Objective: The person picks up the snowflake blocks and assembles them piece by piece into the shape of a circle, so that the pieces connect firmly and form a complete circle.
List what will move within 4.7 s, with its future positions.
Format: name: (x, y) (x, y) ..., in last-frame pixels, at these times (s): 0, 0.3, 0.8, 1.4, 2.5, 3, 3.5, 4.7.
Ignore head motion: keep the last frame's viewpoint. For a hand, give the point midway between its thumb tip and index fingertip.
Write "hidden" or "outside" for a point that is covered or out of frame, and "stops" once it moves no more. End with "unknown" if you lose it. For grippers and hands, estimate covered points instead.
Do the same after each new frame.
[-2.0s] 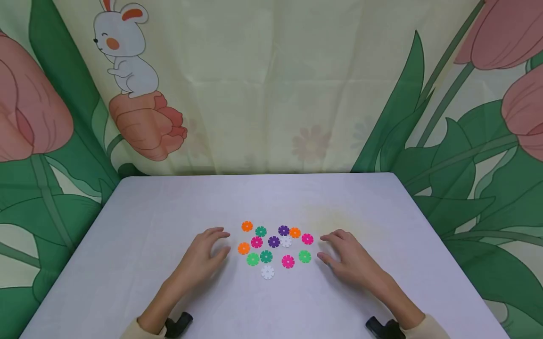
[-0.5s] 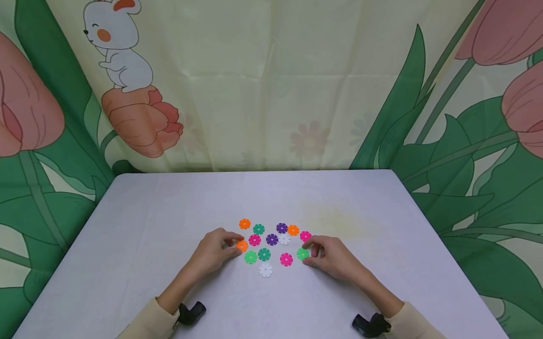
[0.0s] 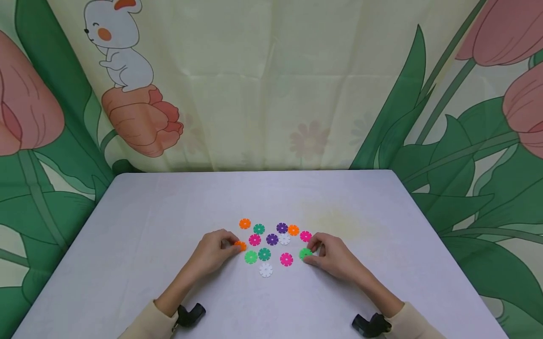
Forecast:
orange snowflake block: (241, 246) (241, 247) (239, 245) (243, 239) (268, 253) (272, 256) (271, 261) (274, 264)
light green snowflake block: (305, 254) (306, 254) (307, 249) (306, 246) (287, 256) (283, 258) (282, 262) (283, 266)
left hand: (242, 249) (243, 251) (242, 249) (247, 244) (269, 257) (273, 260) (274, 265) (277, 269)
right hand: (309, 258) (308, 258) (310, 253) (309, 251) (291, 262) (286, 264) (287, 269) (289, 273)

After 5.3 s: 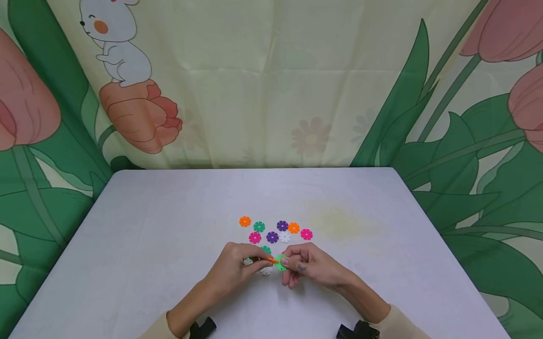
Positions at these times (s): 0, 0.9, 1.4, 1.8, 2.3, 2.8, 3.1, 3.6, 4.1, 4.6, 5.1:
orange snowflake block: (271, 261) (264, 263) (261, 259) (261, 260) (261, 259) (261, 259) (262, 261) (263, 264) stops
pink snowflake block: (306, 234) (306, 234) (305, 234) (305, 235) (307, 235) (300, 242) (290, 254) (285, 257) stops
left hand: (275, 266) (282, 269) (277, 265) (277, 265) (276, 264) (278, 265) (279, 266) (280, 270) (281, 272) stops
right hand: (286, 270) (280, 267) (310, 237) (308, 237) (312, 236) (303, 246) (293, 254) (288, 261) stops

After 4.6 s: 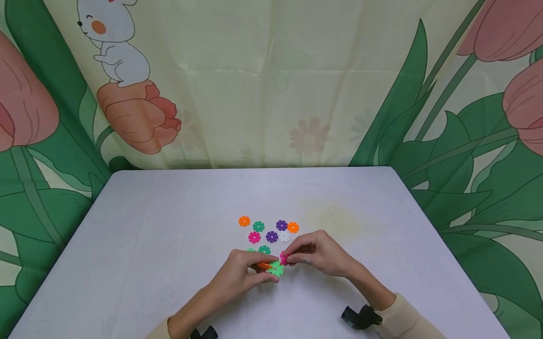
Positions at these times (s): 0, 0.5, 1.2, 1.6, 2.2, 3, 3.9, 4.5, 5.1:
orange snowflake block: (265, 266) (264, 265) (264, 261) (262, 250) (261, 246) (254, 240) stops
light green snowflake block: (277, 269) (276, 269) (274, 265) (270, 258) (268, 253) (262, 248) stops
pink snowflake block: (284, 258) (284, 258) (283, 258) (279, 257) (276, 253) (269, 250) stops
left hand: (283, 273) (283, 273) (280, 268) (275, 258) (271, 259) (263, 250) stops
right hand: (288, 262) (288, 263) (287, 261) (285, 260) (282, 259) (290, 250) (290, 260) (290, 253) (285, 257)

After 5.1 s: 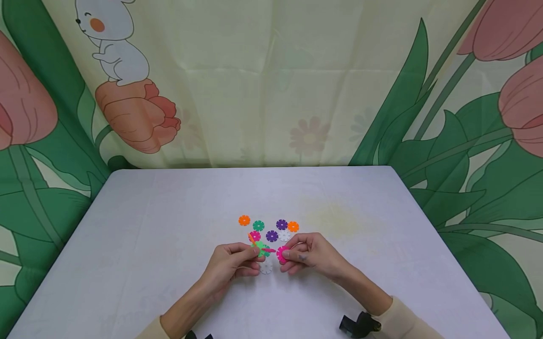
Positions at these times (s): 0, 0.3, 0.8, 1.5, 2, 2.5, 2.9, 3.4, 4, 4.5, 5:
orange snowflake block: (252, 240) (253, 241) (256, 245) (256, 246) (257, 240) (258, 228) (257, 228) (255, 226) stops
light green snowflake block: (260, 249) (262, 250) (263, 254) (263, 253) (261, 251) (257, 239) (255, 238) (252, 236) stops
pink snowflake block: (269, 250) (271, 252) (272, 256) (271, 256) (269, 255) (263, 247) (260, 247) stops
pink snowflake block: (283, 254) (282, 257) (282, 258) (281, 260) (278, 261) (269, 256) (266, 257) (264, 254) stops
orange snowflake block: (293, 226) (293, 226) (293, 226) (293, 226) (293, 226) (293, 226) (293, 226) (293, 226) (299, 227) (288, 245) (279, 254)
right hand: (285, 256) (285, 258) (285, 258) (281, 259) (283, 261) (276, 257) (272, 259) (300, 227) (302, 229) (292, 250) (282, 260)

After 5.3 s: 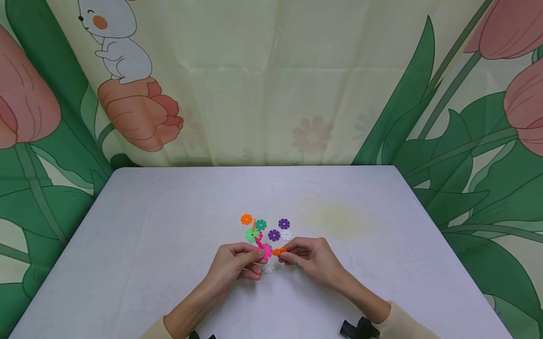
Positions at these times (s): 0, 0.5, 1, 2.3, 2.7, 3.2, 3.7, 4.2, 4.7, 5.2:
pink snowflake block: (266, 251) (265, 253) (267, 255) (261, 244) (258, 242) (258, 244) (258, 243) (260, 245) (263, 253) (263, 254)
orange snowflake block: (279, 251) (277, 253) (277, 256) (269, 253) (266, 250) (267, 252) (268, 250) (270, 253) (273, 259) (272, 260)
white snowflake block: (287, 234) (287, 234) (287, 234) (287, 234) (287, 234) (288, 235) (283, 257) (279, 261) (281, 266) (280, 267)
right hand: (282, 258) (280, 260) (281, 263) (273, 261) (290, 238) (292, 238) (285, 265) (281, 271) (284, 274) (282, 277)

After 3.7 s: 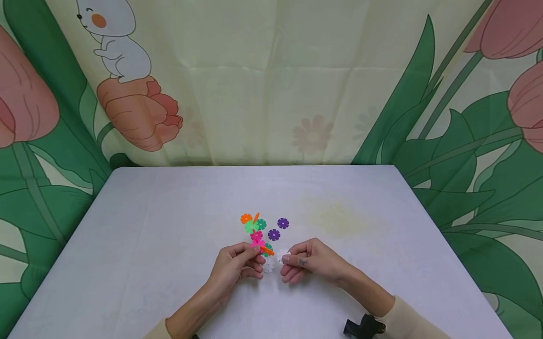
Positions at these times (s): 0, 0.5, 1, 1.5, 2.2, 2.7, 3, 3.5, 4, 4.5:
orange snowflake block: (256, 218) (260, 219) (261, 225) (262, 226) (262, 221) (266, 219) (269, 214) (266, 212) (262, 211) (262, 211)
light green snowflake block: (251, 226) (255, 227) (257, 234) (258, 234) (256, 229) (259, 225) (261, 220) (258, 218) (254, 217) (254, 217)
pink snowflake block: (254, 234) (258, 236) (259, 243) (260, 244) (258, 239) (259, 235) (260, 229) (257, 227) stops
pink snowflake block: (258, 243) (260, 245) (263, 253) (263, 254) (260, 249) (260, 245) (259, 239) (255, 237) stops
orange snowflake block: (267, 250) (269, 253) (273, 260) (272, 261) (269, 257) (267, 252) (265, 248) (261, 247) stops
white snowflake block: (283, 257) (279, 261) (280, 266) (280, 267) (275, 264) (273, 261) (270, 257) (268, 255) stops
left hand: (265, 252) (267, 255) (270, 263) (271, 264) (268, 260) (269, 258) (271, 259) (269, 257) stops
right hand: (285, 266) (281, 271) (283, 275) (282, 278) (277, 272) (280, 264) (276, 259) (275, 259) (273, 268) (271, 269)

